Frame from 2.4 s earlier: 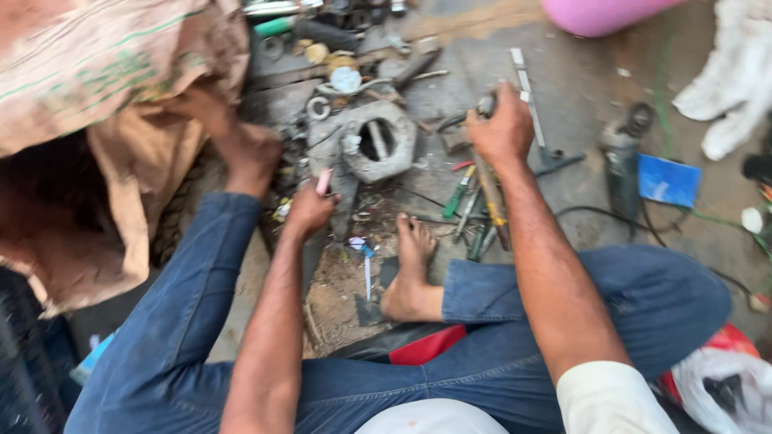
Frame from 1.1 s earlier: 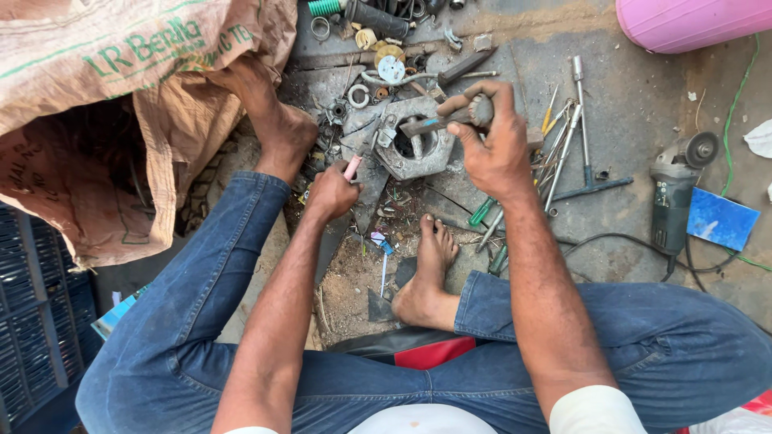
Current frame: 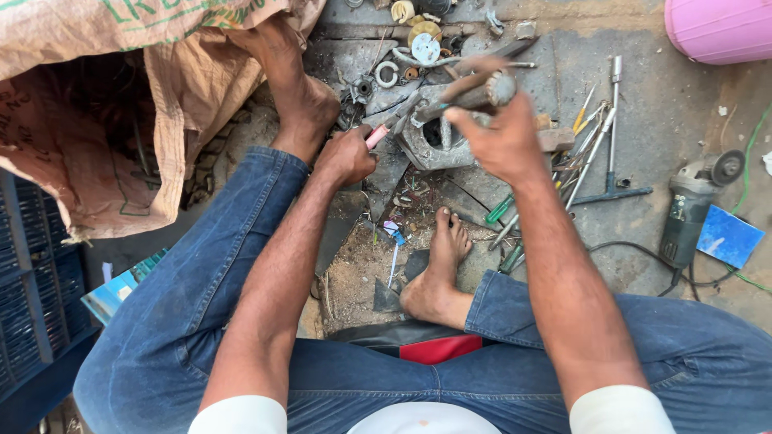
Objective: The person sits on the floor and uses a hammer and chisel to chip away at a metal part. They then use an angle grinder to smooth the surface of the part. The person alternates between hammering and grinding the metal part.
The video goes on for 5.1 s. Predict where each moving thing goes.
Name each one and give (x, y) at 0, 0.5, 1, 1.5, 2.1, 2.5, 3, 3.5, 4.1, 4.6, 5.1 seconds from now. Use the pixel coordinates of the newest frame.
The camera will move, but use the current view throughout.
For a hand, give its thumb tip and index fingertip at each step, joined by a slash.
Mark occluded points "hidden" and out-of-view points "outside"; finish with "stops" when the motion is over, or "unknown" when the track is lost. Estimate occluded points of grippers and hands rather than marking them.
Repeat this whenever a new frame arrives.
wooden-handled hammer: (549, 145) (549, 145) (549, 145) (549, 145) (549, 145) (549, 145) (549, 145) (549, 145) (549, 145) (537, 187) (542, 165)
steel chisel: (464, 101) (461, 104) (454, 93) (449, 91) (441, 83) (440, 81) (434, 78) (435, 77) (398, 88) (389, 104) (396, 103)
pink-handled pliers: (382, 131) (377, 131) (375, 131) (373, 132) (374, 133) (374, 133) (351, 158) (303, 259) hidden hidden (306, 253)
left hand: (370, 159)/(369, 138) (367, 159)/(368, 139) (363, 159)/(368, 140) (362, 160)/(368, 141) (367, 158)/(367, 140) (364, 153)/(367, 135) (355, 176)/(353, 163) (382, 204)/(349, 167) (440, 68)/(440, 70) (431, 75)/(426, 100) (444, 82)/(415, 112)
right hand: (447, 110)/(456, 81) (434, 116)/(436, 107) (429, 105)/(430, 94) (424, 105)/(425, 93) (423, 104)/(424, 95) (422, 102)/(421, 96) (426, 104)/(420, 95) (429, 105)/(436, 96) (416, 117)/(410, 107) (538, 177)/(564, 172) (527, 195)/(530, 195)

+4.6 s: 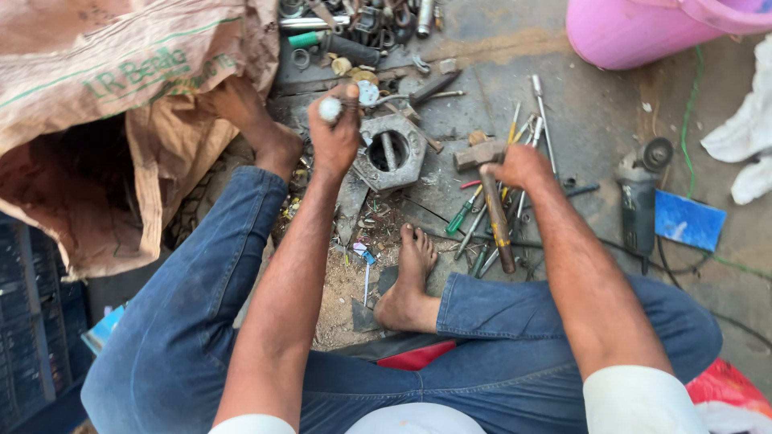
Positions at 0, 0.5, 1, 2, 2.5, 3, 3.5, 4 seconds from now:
wooden-handled hammer: (489, 183) (490, 166) (516, 117) (432, 143) (586, 88) (501, 137) (545, 120) (458, 115)
steel chisel: (333, 116) (339, 115) (356, 112) (383, 125) (395, 130) (367, 112) (374, 122) (377, 116)
left hand: (359, 88)/(362, 110) (371, 94)/(355, 120) (390, 98)/(369, 123) (409, 123)/(404, 112) (407, 127)/(404, 125) (387, 104)/(380, 114) (389, 110)/(390, 115) (392, 116)/(390, 113)
right hand: (481, 170)/(503, 164) (479, 190)/(484, 191) (482, 159)/(494, 149) (430, 163)/(437, 169) (513, 150)/(502, 143) (495, 160)/(480, 175) (545, 174)/(519, 158) (468, 145)/(470, 172)

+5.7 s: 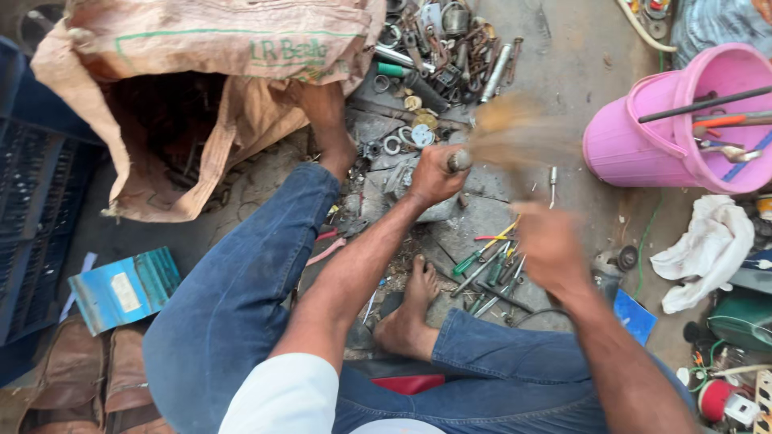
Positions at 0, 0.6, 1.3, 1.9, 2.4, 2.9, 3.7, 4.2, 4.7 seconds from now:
wooden-handled hammer: (521, 175) (574, 173) (505, 181) (594, 196) (486, 179) (575, 216) (473, 252) stops
steel chisel: (452, 163) (452, 161) (452, 163) (447, 147) (435, 155) (415, 118) (411, 201) hidden hidden
left hand: (464, 165)/(461, 162) (467, 167)/(462, 166) (469, 167)/(468, 160) (471, 150)/(457, 159) (457, 159)/(457, 153) (445, 115)/(427, 128) (414, 162)/(383, 178) unknown
right hand: (548, 213)/(545, 211) (542, 225)/(541, 220) (524, 223)/(522, 231) (613, 245)/(571, 246) (501, 217)/(500, 233) (559, 237)/(550, 247) (453, 253)/(457, 261) (686, 171)/(686, 181) (637, 423)/(641, 428)

